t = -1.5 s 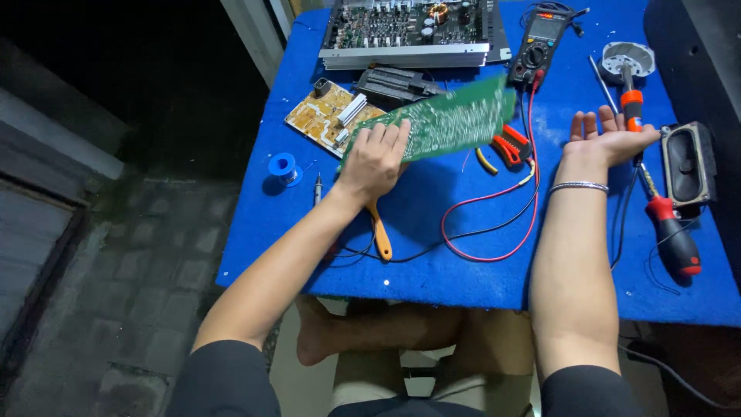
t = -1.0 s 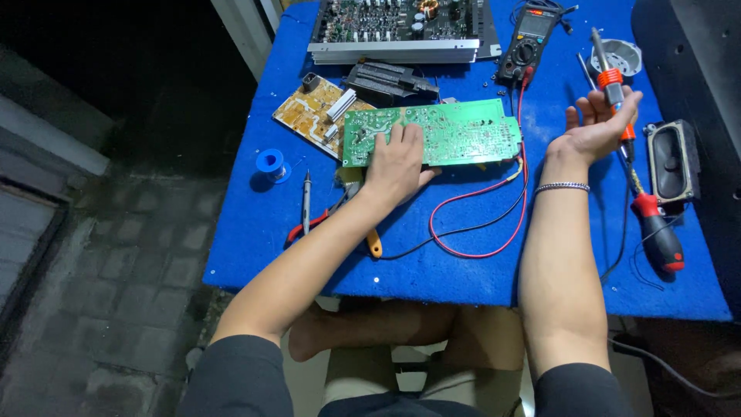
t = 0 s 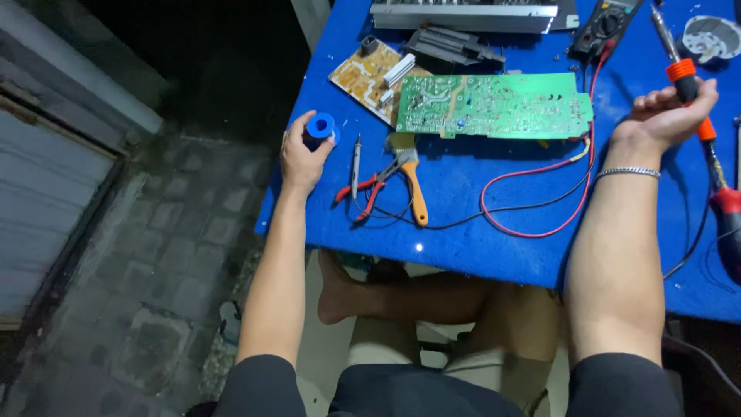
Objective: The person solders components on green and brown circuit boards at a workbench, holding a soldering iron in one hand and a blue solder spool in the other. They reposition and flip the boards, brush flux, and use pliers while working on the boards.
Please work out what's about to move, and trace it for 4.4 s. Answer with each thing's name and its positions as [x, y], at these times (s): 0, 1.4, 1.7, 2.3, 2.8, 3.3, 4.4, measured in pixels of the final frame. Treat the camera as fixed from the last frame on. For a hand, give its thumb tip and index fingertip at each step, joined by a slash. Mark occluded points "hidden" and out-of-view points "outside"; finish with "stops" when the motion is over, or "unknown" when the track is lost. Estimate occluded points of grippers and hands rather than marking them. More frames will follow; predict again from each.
orange and black soldering iron: [687, 87] [658, 105] [650, 103] [657, 108] [660, 106] [662, 112] [602, 93]
blue solder spool: [318, 130] [302, 165] [304, 169] [306, 174] [308, 174] [312, 174] [305, 175]
left hand: [333, 141]/[314, 115] [321, 166]/[304, 157] [323, 172]/[305, 166] [325, 175]/[307, 170] [327, 178]/[308, 172] [329, 177]/[307, 172] [323, 176]/[309, 170]
right hand: [723, 88]/[680, 95] [692, 100]/[670, 89] [687, 99]/[664, 91] [695, 103]/[673, 93] [696, 102]/[670, 94] [704, 105]/[669, 101] [631, 77]/[603, 74]

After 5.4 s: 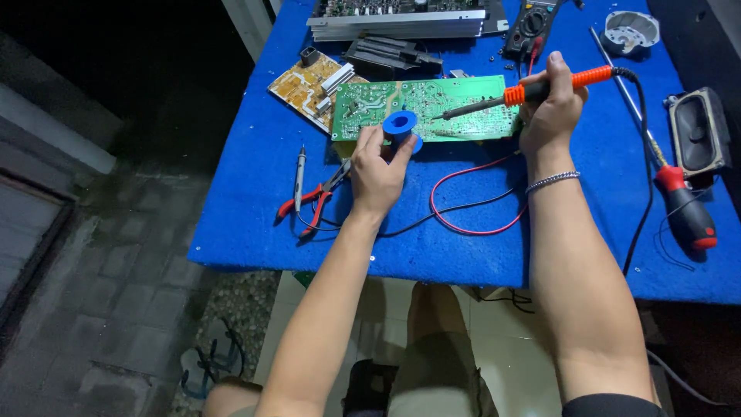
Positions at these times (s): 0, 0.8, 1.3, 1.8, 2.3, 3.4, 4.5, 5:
orange and black soldering iron: [535, 90] [464, 84] [447, 96] [552, 62] [539, 92] [532, 97] stops
blue solder spool: [402, 130] [400, 132] [402, 136] [385, 139] [400, 143] stops
left hand: [414, 137]/[402, 129] [407, 137]/[408, 127] [414, 144]/[408, 124] [406, 140]/[384, 133] [420, 147]/[399, 147] [423, 150]/[402, 151] [424, 151]/[403, 153] [422, 146]/[399, 147]
right hand: [560, 56]/[532, 85] [458, 95]/[452, 72] [436, 117]/[432, 90] [569, 48]/[550, 47] [560, 58]/[542, 87] [548, 63]/[531, 92] stops

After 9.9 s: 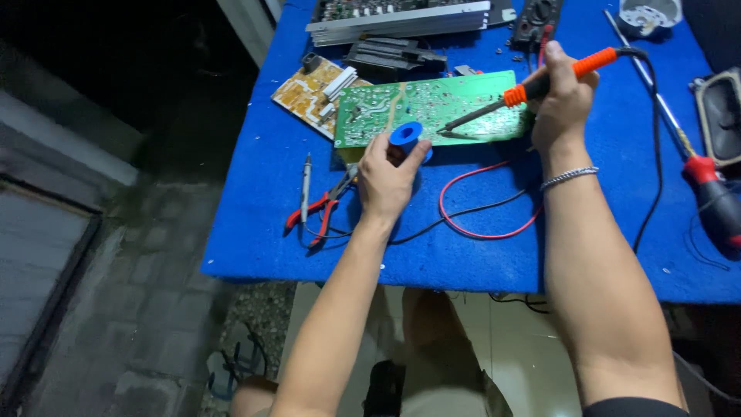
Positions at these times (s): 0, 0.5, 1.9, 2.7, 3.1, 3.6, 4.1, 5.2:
blue solder spool: [409, 140] [389, 141] [412, 128] [411, 127] [409, 127] [410, 126] [412, 127] [399, 127]
left hand: [428, 143]/[404, 144] [408, 141]/[392, 130] [424, 139]/[403, 121] [421, 137]/[402, 120] [422, 137]/[401, 118] [422, 136]/[401, 118] [423, 137]/[403, 121] [412, 133]/[391, 119]

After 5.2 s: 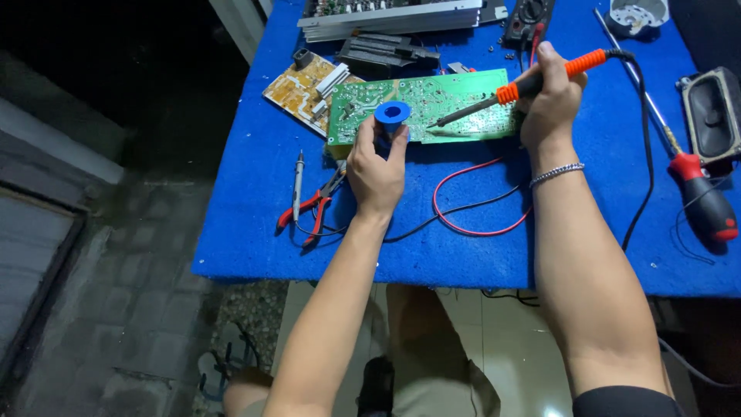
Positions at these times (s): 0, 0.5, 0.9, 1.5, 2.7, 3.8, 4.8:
right hand: [550, 46]/[530, 77] [546, 46]/[528, 78] [545, 46]/[525, 82] [572, 42]/[545, 83] [550, 45]/[529, 81] stops

